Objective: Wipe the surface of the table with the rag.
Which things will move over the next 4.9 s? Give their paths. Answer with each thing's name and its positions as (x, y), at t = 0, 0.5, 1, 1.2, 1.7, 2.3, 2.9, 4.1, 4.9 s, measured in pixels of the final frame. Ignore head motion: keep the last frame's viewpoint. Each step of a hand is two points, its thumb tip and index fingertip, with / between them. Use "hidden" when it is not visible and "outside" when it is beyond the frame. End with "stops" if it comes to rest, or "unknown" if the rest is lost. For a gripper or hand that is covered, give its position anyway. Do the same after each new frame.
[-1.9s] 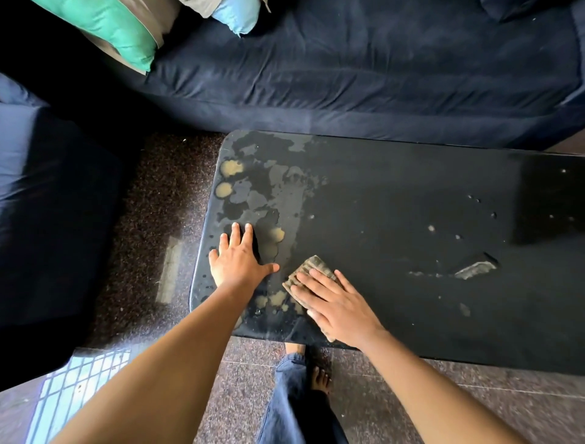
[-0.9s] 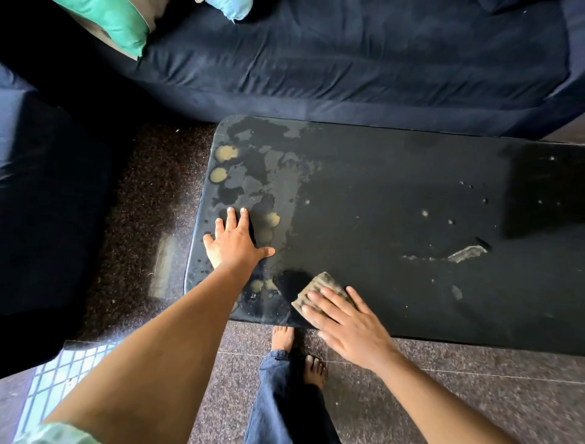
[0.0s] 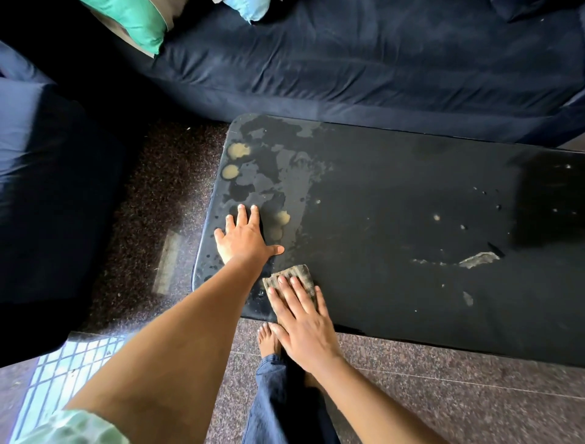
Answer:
brown checkered rag: (290, 286) (291, 288) (284, 287) (284, 293) (281, 299) (294, 289) (286, 264) (308, 219) (308, 217)
left hand: (282, 246)/(252, 201) (282, 245)/(251, 200) (282, 245)/(252, 199) (282, 245)/(252, 200) (282, 244)/(252, 200) (265, 235)/(251, 196) (262, 235)/(251, 198) (244, 211)/(250, 207) (252, 194)/(258, 183)
right hand: (276, 327)/(276, 287) (286, 329)/(276, 295) (275, 325)/(266, 284) (283, 337)/(268, 299) (281, 336)/(262, 307) (283, 302)/(272, 273) (271, 260)/(276, 235) (297, 216)/(301, 191) (299, 218)/(296, 190)

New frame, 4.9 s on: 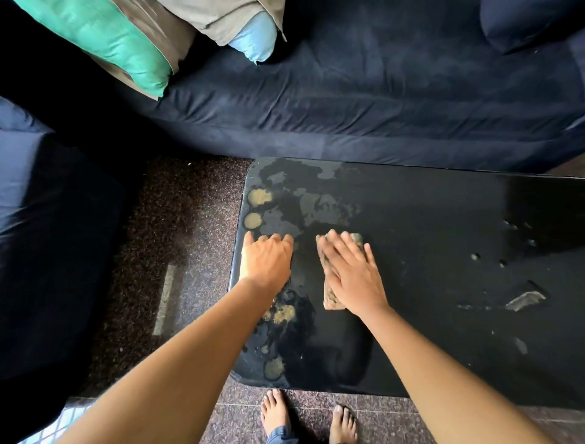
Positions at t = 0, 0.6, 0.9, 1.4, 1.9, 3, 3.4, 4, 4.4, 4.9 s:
brown checkered rag: (340, 265) (337, 232) (348, 238) (344, 221) (335, 211) (334, 193) (317, 192) (333, 184) (329, 191) (309, 183)
left hand: (281, 247)/(285, 233) (290, 248)/(290, 211) (288, 246)/(290, 209) (288, 246)/(291, 207) (283, 237)/(290, 205) (287, 242)/(288, 200) (287, 245)/(287, 201) (287, 243)/(288, 200) (288, 241)/(289, 200) (216, 176)/(230, 190)
right hand: (330, 267)/(325, 237) (322, 228)/(330, 202) (337, 236)/(337, 211) (332, 216)/(341, 191) (321, 209)/(333, 187) (327, 200)/(317, 179) (310, 197)/(303, 176) (324, 186)/(320, 165) (322, 195)/(314, 173) (301, 182)/(297, 159)

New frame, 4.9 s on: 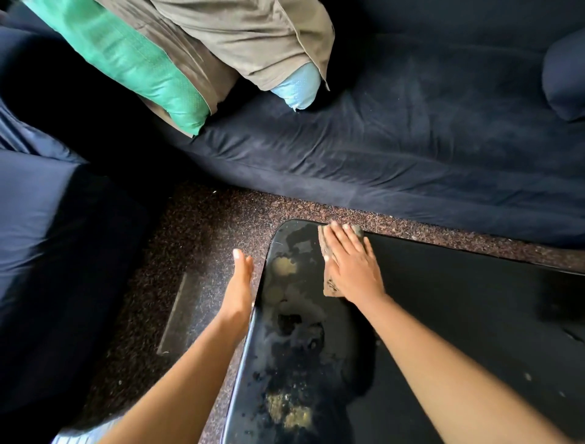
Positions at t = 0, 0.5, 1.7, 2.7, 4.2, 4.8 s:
brown checkered rag: (339, 256) (317, 247) (314, 251) (293, 302) (288, 304) (286, 349)
left hand: (241, 249)/(253, 255) (226, 241)/(267, 250) (220, 249)/(262, 251) (226, 298)/(247, 283) (234, 316)/(248, 292) (226, 343)/(251, 323)
right hand: (331, 255)/(329, 227) (303, 242)/(309, 215) (307, 253)/(297, 227) (291, 317)/(269, 291) (282, 311)/(270, 281) (285, 365)/(258, 342)

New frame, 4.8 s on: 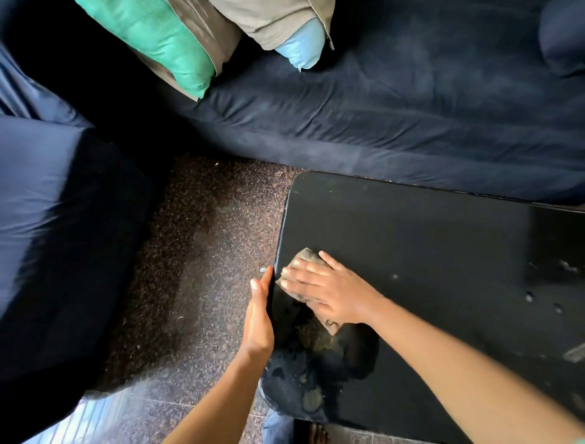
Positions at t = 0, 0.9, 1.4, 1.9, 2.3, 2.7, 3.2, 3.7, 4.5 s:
brown checkered rag: (311, 284) (319, 303) (310, 299) (307, 303) (306, 306) (307, 316) (294, 344) (300, 375) (349, 388)
left hand: (260, 274)/(275, 265) (248, 316)/(279, 301) (255, 325)/(278, 303) (248, 323)/(271, 304) (244, 324)/(268, 304) (237, 329)/(265, 306) (222, 346)/(262, 320) (206, 366)/(258, 339) (202, 373)/(258, 345)
right hand: (311, 298)/(284, 279) (322, 314)/(293, 298) (313, 308)/(288, 285) (299, 314)/(285, 285) (299, 314)/(284, 284) (301, 326)/(284, 299) (289, 357)/(269, 331) (302, 391)/(273, 376) (358, 430)/(317, 415)

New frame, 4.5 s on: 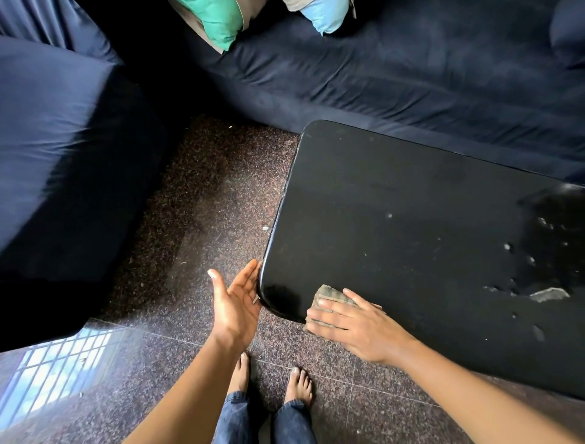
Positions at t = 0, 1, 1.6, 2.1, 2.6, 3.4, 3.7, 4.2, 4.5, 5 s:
brown checkered rag: (338, 305) (429, 278) (388, 270) (355, 371) (450, 229) (338, 323) (439, 272) (352, 346) (495, 353) (335, 295)
left hand: (213, 267)/(262, 259) (289, 274)/(274, 258) (311, 306)/(287, 268) (291, 321)/(276, 279) (293, 314)/(277, 278) (290, 312)/(277, 276) (298, 315)/(279, 277) (295, 315)/(278, 277) (300, 316)/(278, 278) (268, 316)/(274, 277)
right hand: (343, 342)/(308, 320) (428, 280)/(402, 263) (391, 257)/(382, 252) (352, 346)/(351, 363) (429, 240)/(415, 234) (347, 348)/(337, 359) (423, 285)/(420, 294) (342, 371)/(327, 371) (460, 362)/(435, 358) (314, 315)/(300, 309)

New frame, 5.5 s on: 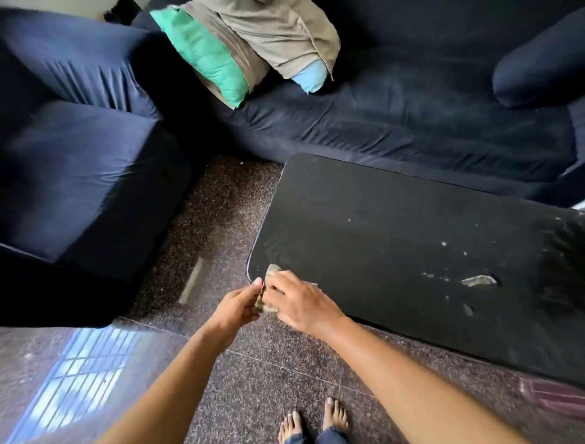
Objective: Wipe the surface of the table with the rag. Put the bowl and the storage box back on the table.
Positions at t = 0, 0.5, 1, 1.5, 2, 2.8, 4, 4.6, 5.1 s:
brown checkered rag: (274, 291) (449, 342) outside outside outside outside outside outside hidden
clear plastic storage box: hidden outside outside outside outside outside outside outside (509, 258)
left hand: (263, 280)/(274, 293) (466, 325)/(460, 318) outside outside outside outside outside outside (562, 306)/(474, 236)
right hand: (276, 304)/(271, 297) (449, 395)/(460, 288) outside outside outside outside outside outside outside

